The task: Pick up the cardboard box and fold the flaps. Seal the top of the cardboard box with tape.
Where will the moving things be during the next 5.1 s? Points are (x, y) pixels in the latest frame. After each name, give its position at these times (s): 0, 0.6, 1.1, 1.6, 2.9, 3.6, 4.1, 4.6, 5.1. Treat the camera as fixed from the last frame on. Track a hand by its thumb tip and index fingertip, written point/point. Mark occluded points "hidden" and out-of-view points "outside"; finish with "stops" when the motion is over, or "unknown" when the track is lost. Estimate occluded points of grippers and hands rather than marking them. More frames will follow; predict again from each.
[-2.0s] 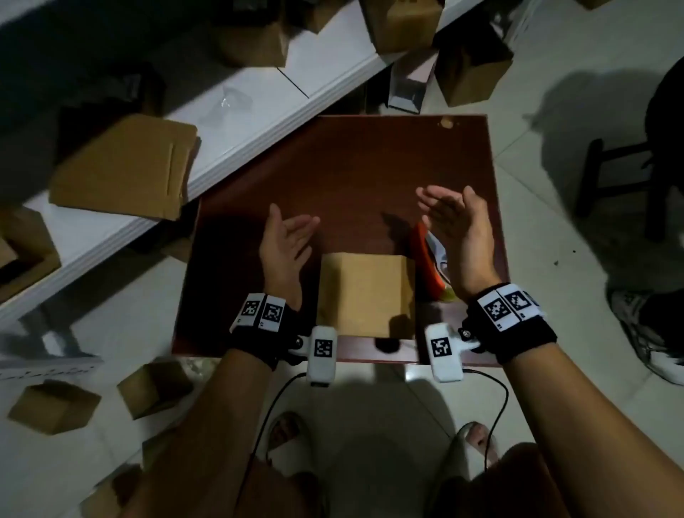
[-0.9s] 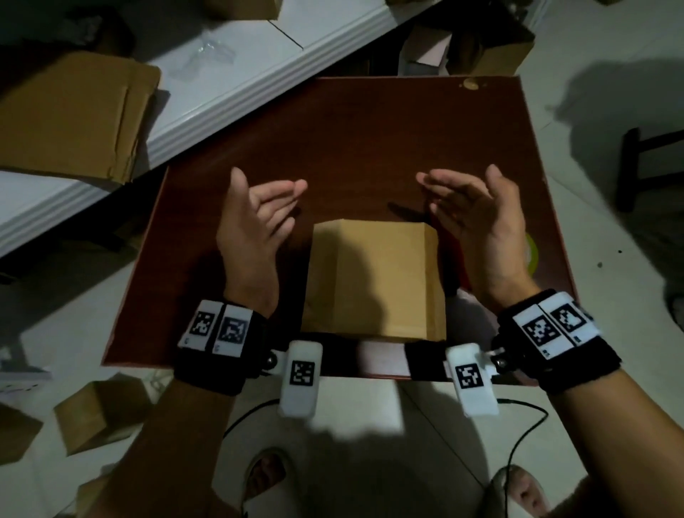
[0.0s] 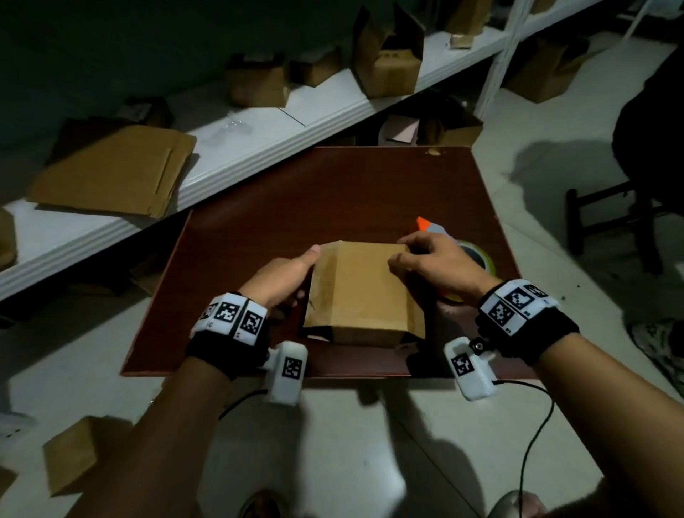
small brown cardboard box: (363, 292) (349, 300) (356, 258) (356, 284) (375, 267) (375, 265) (396, 285) (393, 286) (392, 290)
orange tape dispenser with tape roll: (460, 254) (460, 254) (460, 254) (460, 254) (460, 254) (460, 254) (444, 249) (454, 219) (393, 214)
left hand: (320, 240)/(315, 280) (328, 263)/(311, 286) (328, 249)/(320, 244) (347, 275)/(347, 255) (378, 258)/(351, 242) (392, 305)/(357, 231) (366, 315)/(382, 244) (356, 310)/(376, 240) (361, 305)/(372, 266)
right hand: (391, 253)/(394, 242) (376, 278)/(388, 244) (381, 275)/(397, 221) (385, 288)/(380, 232) (370, 301)/(400, 282) (389, 293)/(372, 284) (438, 281)/(449, 259) (473, 191)/(467, 194) (435, 193)/(408, 181)

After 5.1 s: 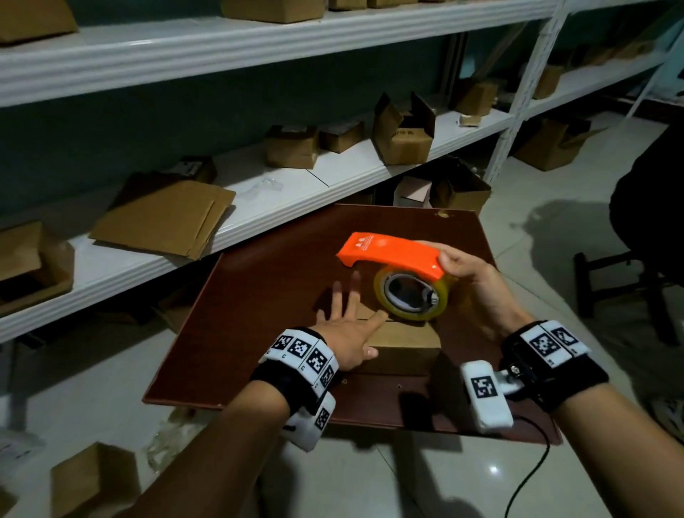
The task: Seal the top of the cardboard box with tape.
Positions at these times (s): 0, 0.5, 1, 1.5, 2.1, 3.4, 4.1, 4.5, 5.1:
small brown cardboard box: (398, 341) (394, 343) (392, 349) (385, 349) (385, 349) (385, 349) (384, 353) (387, 354) (394, 355)
orange tape dispenser with tape roll: (400, 272) (396, 279) (394, 293) (390, 295) (387, 296) (388, 301) stops
left hand: (368, 353)/(381, 316) (379, 348)/(376, 311) (384, 344)/(370, 327) (330, 312)/(345, 307) (328, 319)/(339, 311) (316, 336)/(323, 342) (337, 362)/(333, 344) (391, 348)/(381, 332) (384, 339)/(385, 341)
right hand: (437, 259)/(414, 246) (410, 313)/(415, 265) (421, 320)/(410, 280) (412, 319)/(405, 281) (409, 319)/(405, 281) (407, 320)/(411, 289) (407, 317)/(411, 289) (409, 318)/(412, 291) (405, 297)/(406, 292)

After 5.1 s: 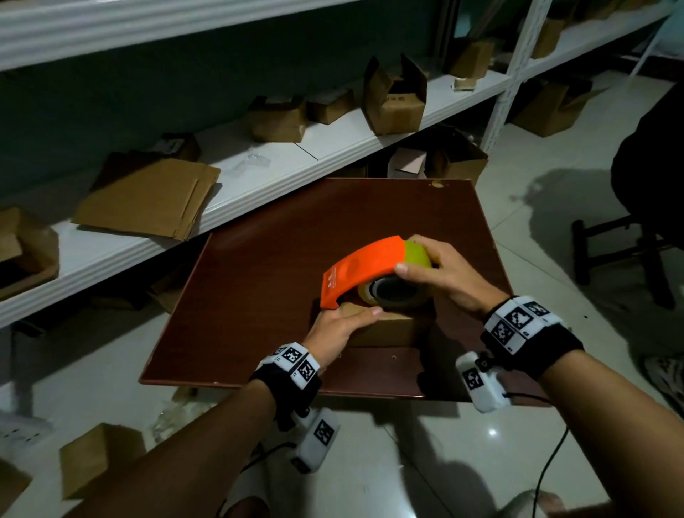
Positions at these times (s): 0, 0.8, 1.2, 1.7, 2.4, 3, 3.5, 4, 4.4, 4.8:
small brown cardboard box: (385, 326) (389, 320) (388, 311) (388, 312) (388, 311) (387, 309) (381, 310) (339, 308) (342, 315) (341, 315)
orange tape dispenser with tape roll: (378, 273) (391, 275) (442, 264) (441, 267) (437, 264) (438, 265) (431, 266) (386, 270) stops
left hand: (375, 311)/(377, 314) (379, 309)/(360, 283) (379, 308)/(354, 275) (378, 311)/(355, 275) (379, 280)/(350, 261) (359, 272)/(351, 276) (369, 276)/(343, 272) (328, 276)/(305, 262) (335, 289)/(347, 257) (373, 314)/(351, 259)
right hand: (393, 267)/(396, 262) (391, 253)/(412, 267) (450, 242)/(465, 254) (436, 248)/(449, 257) (429, 244)/(438, 249) (432, 247)/(443, 256) (427, 247)/(440, 259) (386, 255)/(395, 266) (389, 252)/(403, 263) (381, 250)/(402, 263)

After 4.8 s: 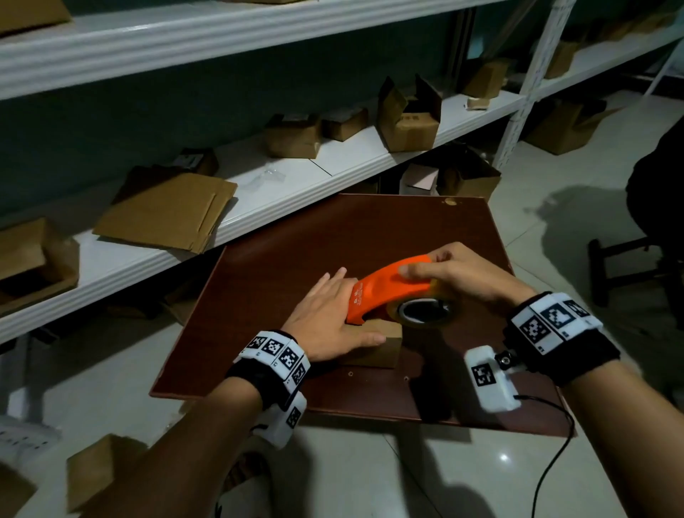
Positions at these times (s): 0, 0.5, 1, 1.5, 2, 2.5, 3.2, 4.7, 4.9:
small brown cardboard box: (356, 335) (353, 333) (354, 333) (355, 328) (357, 324) (350, 317) (347, 313) (326, 311) (325, 309)
orange tape dispenser with tape roll: (404, 292) (405, 299) (407, 299) (425, 297) (463, 300) (460, 304) (459, 307) (476, 311) (475, 311)
left hand: (388, 334)/(365, 277) (400, 336)/(361, 265) (404, 335)/(360, 269) (402, 334)/(355, 270) (403, 334)/(354, 272) (402, 332)/(374, 271) (415, 330)/(392, 281) (383, 307)/(372, 292) (382, 305)/(373, 284)
right hand: (397, 270)/(419, 284) (389, 276)/(413, 288) (382, 285)/(402, 294) (408, 276)/(430, 285) (443, 282)/(462, 290) (434, 288)/(456, 293) (439, 288)/(455, 292) (471, 300)/(481, 308) (474, 296)/(478, 307)

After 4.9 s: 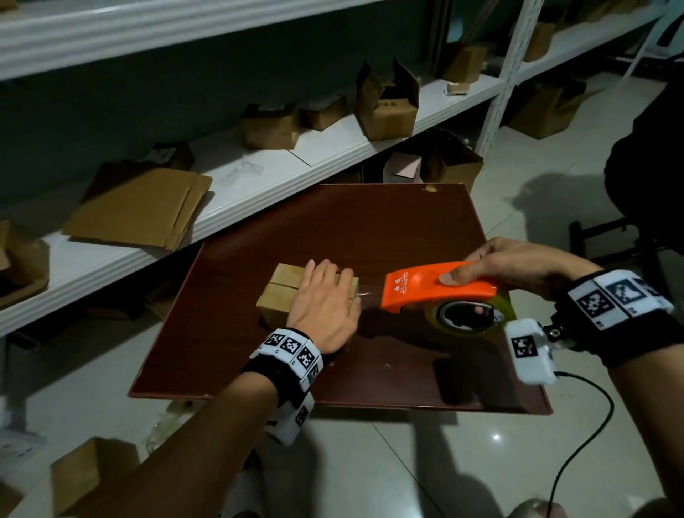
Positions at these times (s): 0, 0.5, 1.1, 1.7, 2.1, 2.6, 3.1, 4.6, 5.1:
small brown cardboard box: (303, 301) (287, 293) (283, 293) (284, 291) (286, 289) (282, 292) (284, 291) (299, 289) (301, 286)
orange tape dispenser with tape roll: (449, 296) (428, 292) (421, 294) (434, 291) (418, 304) (424, 321) (420, 280) (425, 294) (425, 294)
left hand: (360, 295)/(351, 274) (344, 286)/(346, 253) (343, 283)/(341, 258) (340, 280)/(342, 256) (345, 283)/(347, 258) (343, 279)/(343, 261) (343, 278)/(344, 262) (346, 328)/(329, 249) (343, 334)/(331, 255)
right hand: (446, 282)/(453, 292) (423, 277)/(431, 286) (416, 279)/(428, 288) (423, 273)/(440, 284) (397, 285)/(422, 284) (409, 292)/(430, 295) (427, 293)/(434, 287) (357, 303)/(373, 293) (348, 304)/(367, 298)

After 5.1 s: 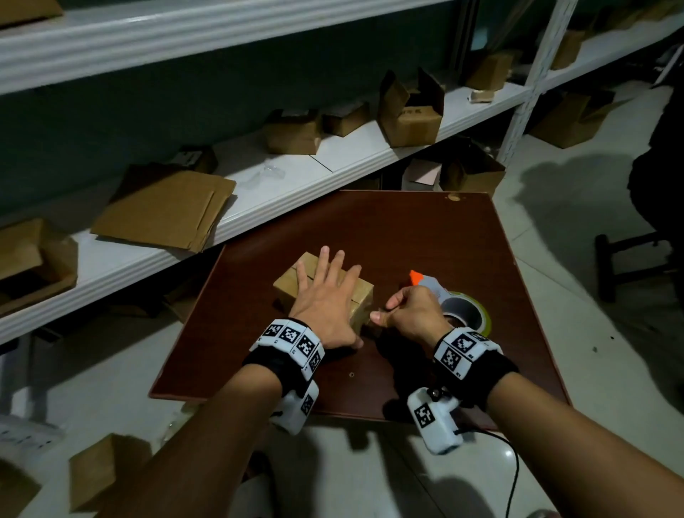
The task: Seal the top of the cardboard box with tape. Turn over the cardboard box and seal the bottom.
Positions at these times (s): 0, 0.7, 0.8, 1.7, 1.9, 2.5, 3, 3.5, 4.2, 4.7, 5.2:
small brown cardboard box: (323, 293) (323, 291) (323, 291) (327, 290) (325, 289) (324, 288) (328, 287) (331, 283) (334, 244) (342, 305) (349, 333)
left hand: (364, 344)/(354, 263) (368, 343)/(354, 266) (369, 344)/(354, 266) (342, 355)/(336, 259) (343, 337)/(337, 260) (343, 338)/(337, 258) (346, 333)/(343, 255) (361, 318)/(353, 247) (324, 214)/(325, 228) (312, 239)/(305, 254) (342, 317)/(323, 292)
right hand: (370, 313)/(390, 308) (364, 316)/(376, 308) (362, 315)/(374, 313) (341, 336)/(350, 268) (344, 323)/(351, 267) (351, 327)/(349, 267) (351, 322)/(346, 263) (360, 306)/(358, 254) (356, 301)/(383, 223) (360, 332)/(362, 258) (384, 361)/(374, 272)

